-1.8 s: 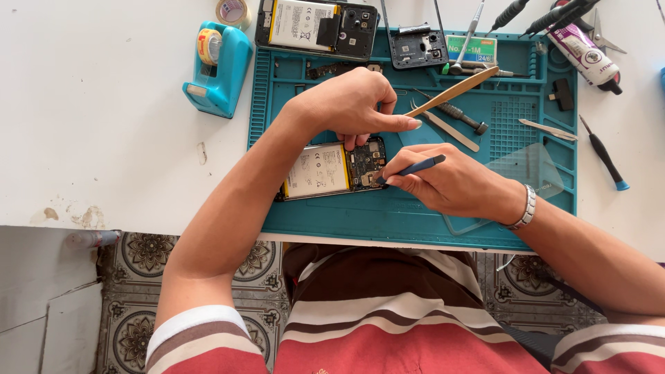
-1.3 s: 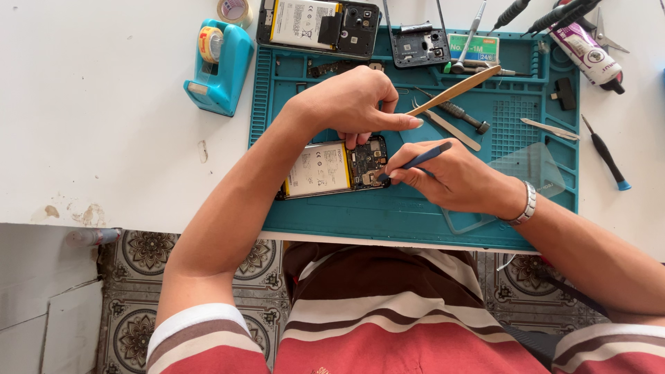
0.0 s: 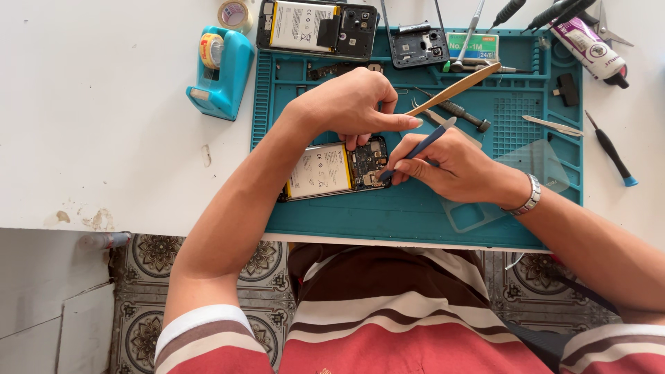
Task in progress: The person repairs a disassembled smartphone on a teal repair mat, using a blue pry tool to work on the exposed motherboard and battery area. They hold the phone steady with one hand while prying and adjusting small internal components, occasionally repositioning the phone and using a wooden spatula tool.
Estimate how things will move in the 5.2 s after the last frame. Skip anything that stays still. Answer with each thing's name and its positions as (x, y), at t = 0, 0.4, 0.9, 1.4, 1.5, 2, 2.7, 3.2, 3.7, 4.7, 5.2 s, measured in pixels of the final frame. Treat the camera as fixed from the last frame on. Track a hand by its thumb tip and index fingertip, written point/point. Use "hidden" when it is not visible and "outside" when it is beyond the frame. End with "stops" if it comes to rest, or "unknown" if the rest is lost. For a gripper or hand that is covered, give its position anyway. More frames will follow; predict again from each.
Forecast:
blue pry tool: (418, 150) (417, 144) (417, 143) (416, 145) (415, 147) (414, 147) (421, 136) (422, 137) (424, 132) (425, 128) (427, 126)
right hand: (399, 165)/(395, 170) (399, 160)/(397, 166) (399, 160)/(398, 167) (397, 164)/(396, 168) (396, 166)/(396, 169) (396, 166)/(393, 168) (402, 156)/(398, 162) (403, 156)/(400, 161) (406, 148)/(400, 152) stops

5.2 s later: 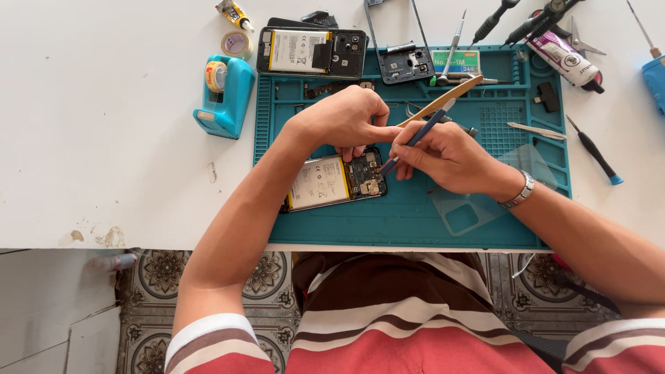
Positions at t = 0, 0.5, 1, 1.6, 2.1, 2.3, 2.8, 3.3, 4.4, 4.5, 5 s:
blue pry tool: (418, 136) (416, 137) (413, 137) (410, 146) (410, 146) (409, 147) (411, 143) (411, 146) (410, 150) stops
right hand: (399, 154)/(395, 158) (399, 154)/(396, 158) (397, 153)/(393, 156) (396, 161)/(391, 163) (395, 162)/(389, 164) (395, 163)/(389, 166) (396, 162)/(389, 165) (395, 166)/(391, 169) (396, 168)/(391, 171) (396, 168)/(391, 172) (392, 171)/(386, 175)

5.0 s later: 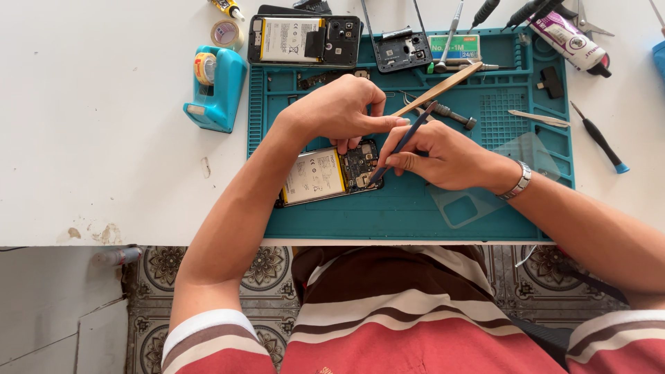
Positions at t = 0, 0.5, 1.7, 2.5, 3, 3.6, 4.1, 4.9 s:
opened smartphone with exposed motherboard: (329, 173) (329, 173) (329, 173) (329, 173) (329, 173) (329, 173) (329, 175) (300, 135)
blue pry tool: (404, 141) (404, 139) (404, 137) (406, 136) (408, 132) (406, 138) (461, 80) (417, 108)
wooden spatula-like tool: (435, 90) (435, 90) (436, 90) (436, 90) (436, 90) (435, 91) (412, 107) (412, 107)
left hand: (404, 125)/(364, 131) (403, 125)/(366, 131) (402, 125)/(365, 130) (401, 125)/(366, 129) (400, 124)/(366, 130) (400, 126)/(364, 131) (359, 184)/(337, 135) (329, 146)/(326, 116)
right hand: (389, 163)/(383, 167) (390, 159)/(385, 163) (389, 157)/(384, 159) (390, 157)/(387, 159) (391, 154)/(388, 157) (392, 158)/(389, 161) (437, 90)/(426, 99) (421, 117)/(417, 93)

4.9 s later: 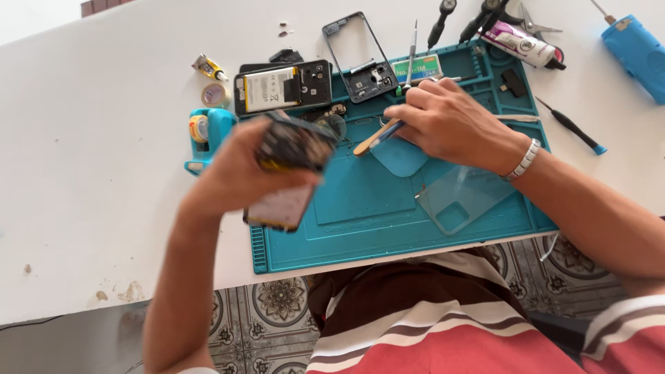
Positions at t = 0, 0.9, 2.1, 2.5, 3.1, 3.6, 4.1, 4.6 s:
opened smartphone with exposed motherboard: (288, 173) (311, 143) (335, 184) (337, 195) (339, 191) (339, 184) stops
blue pry tool: (393, 129) (408, 163) (438, 99) (438, 103) (423, 93) (396, 94) (401, 94) (409, 90)
wooden spatula-like tool: (382, 132) (388, 165) (415, 148) stops
left hand: (315, 179)/(308, 152) (278, 105)/(323, 108) (310, 117)/(375, 127) (339, 138)/(385, 145) (346, 137)/(386, 141) (325, 122)/(372, 129) (333, 117)/(377, 131) (308, 108)/(376, 125)
right hand: (398, 136)/(390, 116) (408, 170)/(401, 166) (399, 103)/(394, 122) (395, 115)/(393, 127) (396, 115)/(386, 111) (373, 114)/(367, 126) (377, 112)/(375, 127) (382, 126)/(374, 125)

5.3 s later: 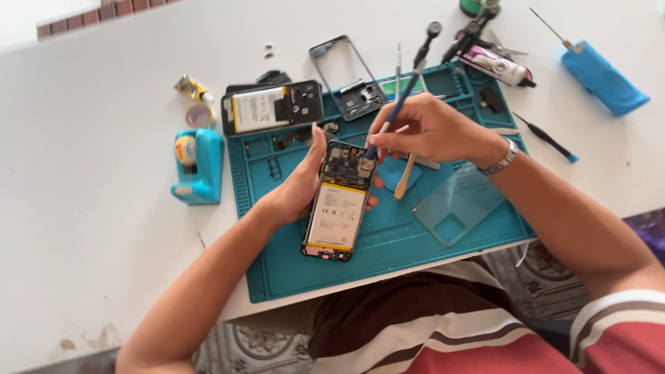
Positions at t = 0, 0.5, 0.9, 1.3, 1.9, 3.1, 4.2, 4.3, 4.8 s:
left hand: (313, 128)/(378, 161) (319, 133)/(376, 163) (322, 134)/(376, 164) (318, 133)/(376, 152) (311, 135)/(371, 140) (317, 136)/(374, 146) (319, 136)/(375, 147) (319, 137)/(374, 147) (327, 139)/(376, 147)
right hand: (378, 143)/(372, 142) (385, 130)/(381, 136) (381, 142)/(375, 146) (382, 137)/(376, 140) (380, 139)/(377, 145) (382, 147)/(378, 151) stops

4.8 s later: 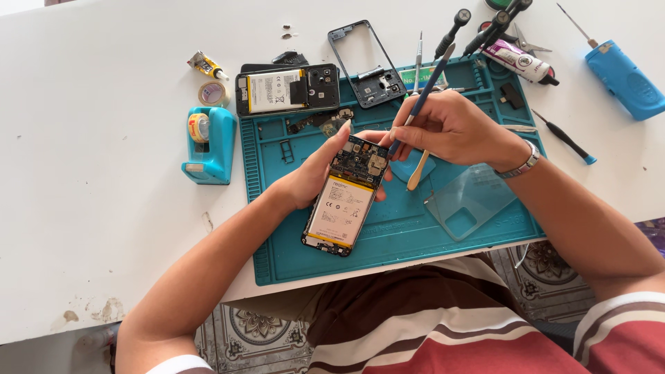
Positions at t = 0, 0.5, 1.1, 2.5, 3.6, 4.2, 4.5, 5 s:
left hand: (344, 124)/(392, 136) (374, 159)/(391, 137) (375, 165)/(390, 141) stops

